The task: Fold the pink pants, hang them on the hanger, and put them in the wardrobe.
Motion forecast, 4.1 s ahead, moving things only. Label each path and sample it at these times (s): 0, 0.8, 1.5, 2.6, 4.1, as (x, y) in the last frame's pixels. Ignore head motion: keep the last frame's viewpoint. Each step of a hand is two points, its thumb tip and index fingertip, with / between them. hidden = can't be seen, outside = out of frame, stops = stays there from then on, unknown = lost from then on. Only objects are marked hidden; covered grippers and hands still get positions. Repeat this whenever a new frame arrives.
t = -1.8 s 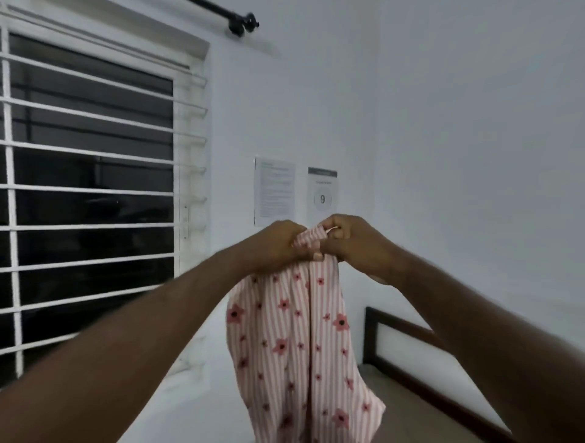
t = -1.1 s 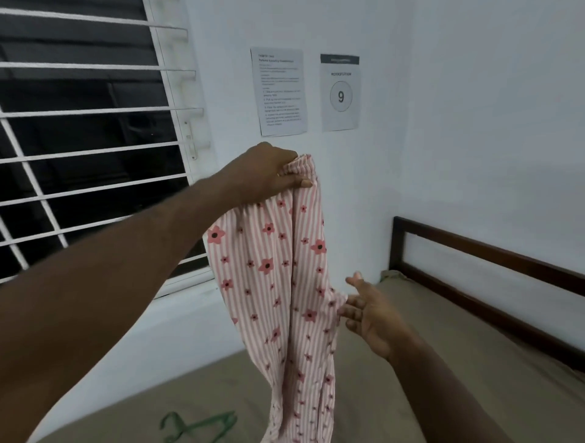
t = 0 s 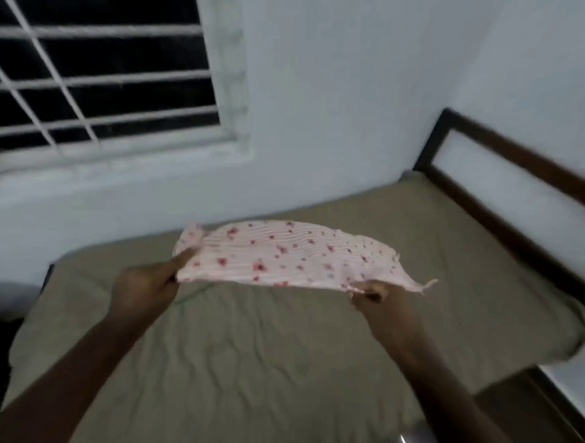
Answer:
pink striped floral pants: (297, 256) (271, 366) (269, 370) (317, 342) (294, 355)
left hand: (173, 275)/(187, 252) (157, 414)/(152, 414) (169, 438)/(163, 434) (316, 317)/(308, 306) (262, 324)/(255, 321)
right hand: (349, 296)/(348, 298) (278, 430)/(278, 423) outside (382, 292)/(382, 293) (365, 290)/(375, 286)

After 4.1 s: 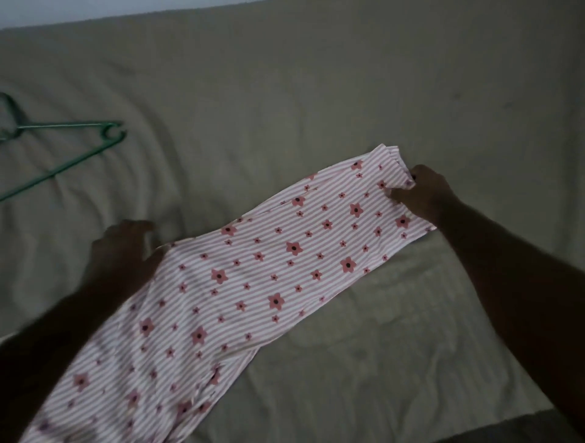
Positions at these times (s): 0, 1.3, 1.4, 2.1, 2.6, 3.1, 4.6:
pink striped floral pants: (233, 292) (52, 400) (68, 392) outside (3, 345) (130, 345) (146, 331)
left hand: (162, 249)/(151, 239) outside outside outside outside (11, 403)/outside outside
right hand: (386, 191)/(408, 184) (106, 422)/(117, 393) (161, 379)/(177, 361) (97, 293)/(90, 298) (174, 338)/(199, 303) (234, 340)/(254, 314) (34, 355)/(71, 310)

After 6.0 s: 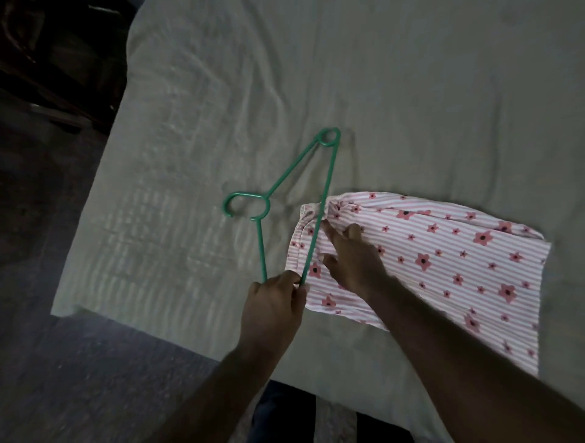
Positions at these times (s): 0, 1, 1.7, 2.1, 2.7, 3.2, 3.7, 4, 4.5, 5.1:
pink striped floral pants: (425, 269) (407, 273) (532, 305) (523, 304) (520, 308) (520, 308) (520, 308) (520, 308) (522, 315) hidden
green plastic hanger: (288, 206) (303, 229) (373, 245) (404, 261) (405, 265) (400, 263) (401, 264) (404, 264) (438, 236) hidden
left hand: (304, 286)/(298, 289) (276, 259)/(283, 254) (349, 279)/(350, 277) (370, 295)/(373, 288) (371, 300)/(371, 291) (373, 295)/(375, 293) (371, 297)/(375, 291) (371, 293)/(374, 289) (396, 283)/(411, 269) unknown
right hand: (323, 255)/(324, 220) (306, 237)/(327, 208) (490, 276)/(490, 230) (527, 293)/(536, 265) (560, 298)/outside (427, 231)/(448, 196) (428, 309)/(443, 274) (462, 285)/(485, 250) (471, 239)/(498, 200) unknown

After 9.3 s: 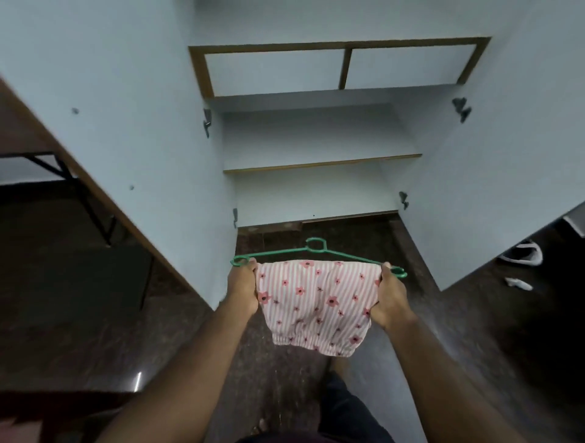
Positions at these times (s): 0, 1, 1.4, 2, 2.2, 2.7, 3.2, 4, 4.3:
pink striped floral pants: (317, 304) (319, 62) outside outside outside outside outside outside outside
green plastic hanger: (317, 253) outside outside outside outside outside outside outside outside
left hand: (256, 262)/(262, 265) (270, 32)/(273, 37) outside outside outside outside outside outside outside
right hand: (380, 261)/(364, 270) (359, 30)/(352, 28) outside outside outside outside outside outside outside

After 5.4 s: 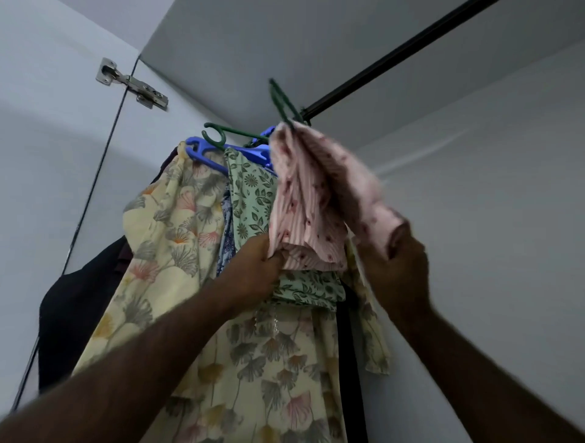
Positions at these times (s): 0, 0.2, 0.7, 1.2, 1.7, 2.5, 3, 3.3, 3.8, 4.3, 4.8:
pink striped floral pants: (324, 196) (304, 211) (315, 205) (300, 203) (294, 211) (297, 216) (304, 225) (301, 226) (301, 230) (315, 227) (289, 236)
green plastic hanger: (288, 108) (288, 108) (288, 108) (288, 108) (288, 108) (288, 108) (288, 108) (288, 108) (290, 140) (276, 131) (253, 144)
left hand: (288, 246)/(298, 247) (295, 246)/(295, 256) (281, 261)/(290, 247) (313, 266)/(312, 276) (303, 248)/(302, 241) (329, 268)/(346, 223) (329, 297)/(347, 242) (310, 268)/(308, 264) (253, 134)/(245, 119) (259, 112)/(252, 130) (222, 137)/(219, 147)
right hand: (360, 234)/(378, 211) (333, 266)/(338, 238) (358, 229)/(359, 215) (348, 243)/(338, 228) (329, 290)/(315, 254) (368, 248)/(348, 250) (394, 247)/(361, 253) (357, 262)/(358, 255) (331, 192)/(352, 177) (283, 122)/(304, 118) (252, 147)/(273, 139)

